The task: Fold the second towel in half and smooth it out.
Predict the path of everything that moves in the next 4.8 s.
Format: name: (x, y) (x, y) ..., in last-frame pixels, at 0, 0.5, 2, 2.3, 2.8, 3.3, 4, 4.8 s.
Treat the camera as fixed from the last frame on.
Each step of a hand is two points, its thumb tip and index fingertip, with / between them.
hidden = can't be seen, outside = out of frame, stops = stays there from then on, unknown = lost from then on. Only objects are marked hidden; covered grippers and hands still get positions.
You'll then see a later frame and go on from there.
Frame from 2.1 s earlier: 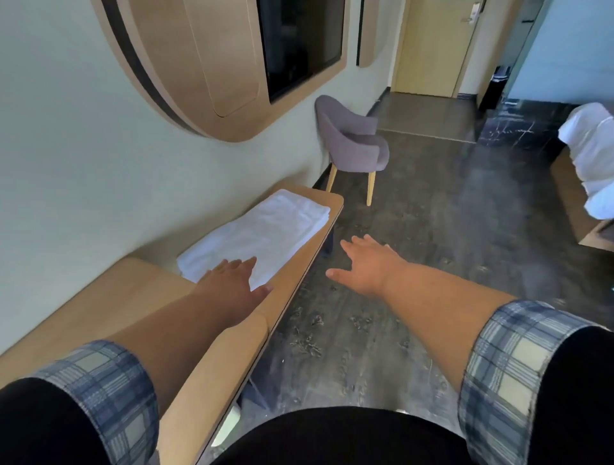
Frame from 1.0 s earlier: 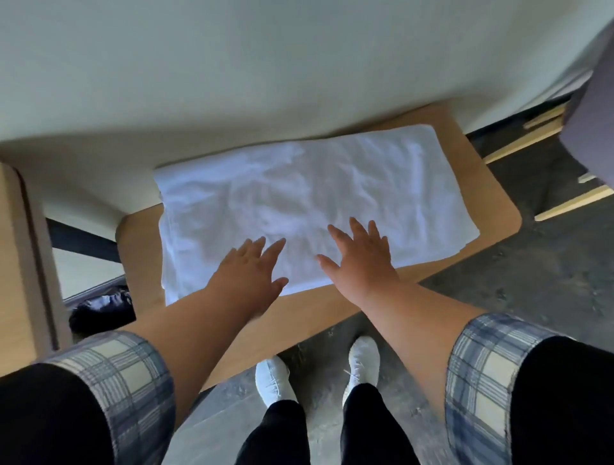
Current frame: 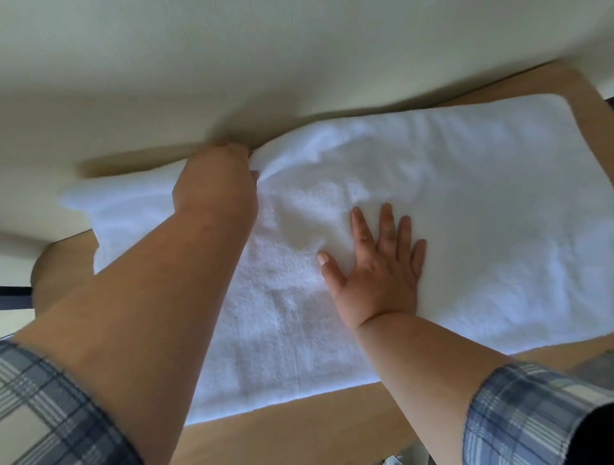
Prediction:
white towel: (345, 244) (359, 247) hidden hidden hidden hidden hidden hidden
left hand: (248, 166)/(236, 162) (262, 245)/(261, 227) unknown
right hand: (323, 252)/(358, 207) (320, 255)/(380, 205) unknown

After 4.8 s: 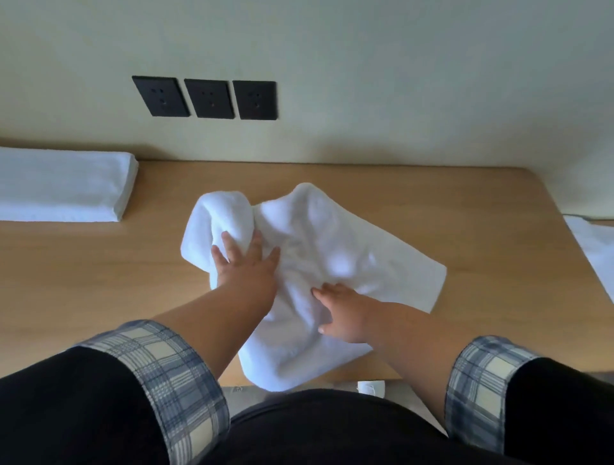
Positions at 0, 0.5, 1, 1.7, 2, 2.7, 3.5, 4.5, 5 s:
white towel: (307, 278) (312, 280) (343, 281) (376, 268) (371, 256) (370, 261) (301, 253) (275, 261) (268, 254)
left hand: (266, 280)/(275, 240) (345, 260)/(347, 228) (322, 204)/(323, 201) (393, 176)/(402, 159) (423, 227)/(425, 214) (361, 242)/(359, 221) (203, 231)/(199, 230) (161, 200)/(174, 212) (168, 234)/(177, 241)
right hand: (317, 326)/(314, 286) (368, 254)/(365, 243) (383, 250)/(389, 242) (403, 216)/(410, 222) (442, 217)/(446, 223) (371, 236)/(360, 216) (219, 226)/(194, 200) (180, 228)/(188, 199) (148, 310)/(152, 244)

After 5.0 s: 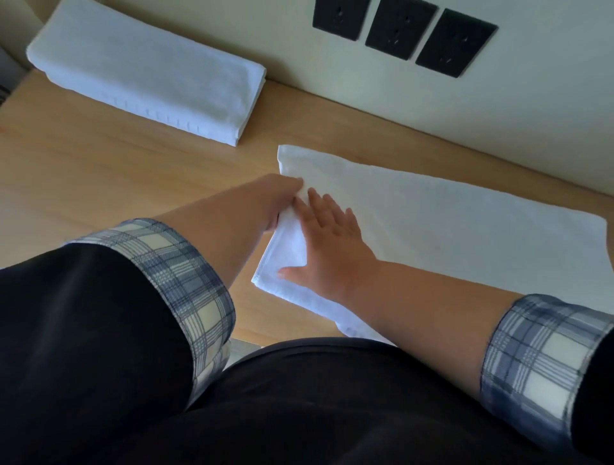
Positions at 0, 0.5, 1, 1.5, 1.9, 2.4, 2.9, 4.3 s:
white towel: (432, 249) (431, 251) (440, 251) (437, 257) (421, 253) (408, 250) (409, 256) (435, 258)
left hand: (304, 183)/(307, 194) (288, 230)/(298, 245) (296, 220)/(295, 234) (280, 265)/(277, 263) (253, 238)/(259, 251) (285, 180)/(278, 182) (295, 151)/(291, 146) (313, 326)/(333, 284)
right hand: (279, 268)/(298, 194) (307, 258)/(304, 208) (302, 280)/(305, 224) (333, 241)/(326, 228) (314, 265)/(306, 269) (289, 292)/(263, 277) (285, 299)/(255, 284) (342, 289)/(344, 244)

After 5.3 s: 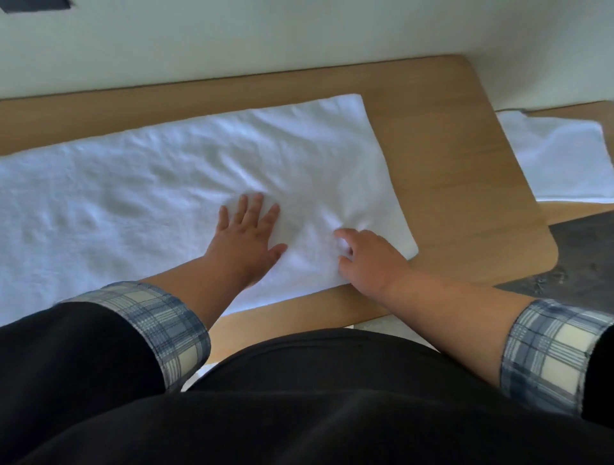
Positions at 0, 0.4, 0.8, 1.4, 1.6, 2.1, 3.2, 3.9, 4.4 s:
white towel: (192, 211) (203, 223) (216, 217) stops
left hand: (284, 240)/(273, 200) (336, 253)/(328, 226) (329, 215)/(311, 180) (333, 216)/(315, 187) (335, 218)/(314, 189) (346, 224)/(317, 183) (93, 323)/(42, 314) (59, 317)/(57, 275) (193, 253)/(196, 211)
right hand: (341, 253)/(336, 231) (338, 203)/(318, 191) (284, 177)/(275, 154) (296, 138)/(307, 111) (333, 125)/(348, 101) (366, 192)/(376, 163) (143, 291)/(141, 242) (92, 358)/(61, 327) (254, 267)/(261, 228)

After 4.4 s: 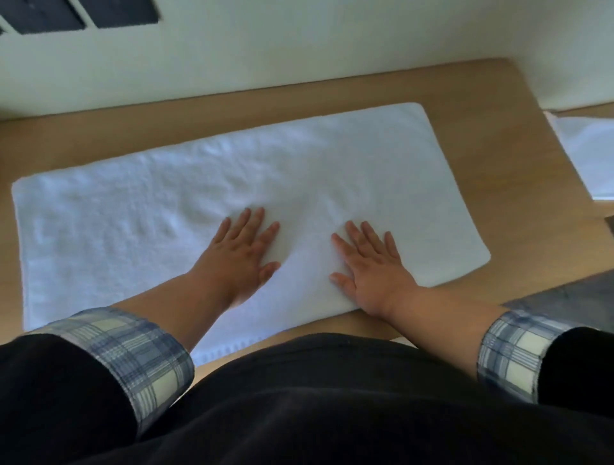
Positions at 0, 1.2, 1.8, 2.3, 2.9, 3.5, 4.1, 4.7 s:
white towel: (254, 225) (279, 221) (270, 224) (217, 242) (149, 258) (150, 251) (248, 218) (274, 231)
left hand: (277, 259)/(274, 217) (448, 224)/(439, 214) (441, 238)/(459, 202) (329, 284)/(347, 237) outside/(8, 320) (48, 381)/(24, 369) (184, 270)/(154, 233) (174, 219)/(138, 207)
right hand: (333, 271)/(335, 232) (434, 153)/(440, 161) (420, 109)/(399, 88) (268, 129)/(264, 89) outside (16, 239)/outside (223, 177)/(232, 149) (294, 155)/(307, 135)

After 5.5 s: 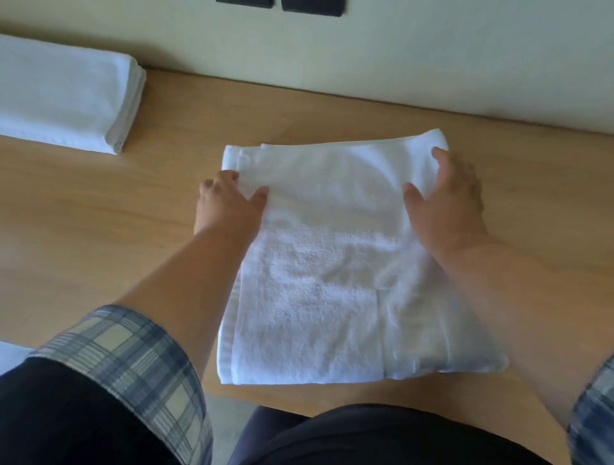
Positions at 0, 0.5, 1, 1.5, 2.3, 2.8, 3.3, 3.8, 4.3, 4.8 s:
white towel: (345, 259) (336, 255) (337, 244) (331, 257) (341, 242) (347, 242) stops
left hand: (262, 188)/(230, 175) (235, 172)/(222, 182) (244, 272)/(230, 283) (237, 306)/(225, 300) (257, 291)/(278, 252) (355, 364)/(367, 289) (346, 253)/(356, 211) (337, 154)/(327, 121) (338, 283)/(339, 237) (338, 289)/(342, 243)
right hand: (408, 185)/(435, 154) (388, 222)/(415, 186) (389, 221)/(422, 185) (387, 317)/(410, 272) (431, 342)/(472, 314) (361, 329)/(381, 282) (351, 291)/(378, 253) stops

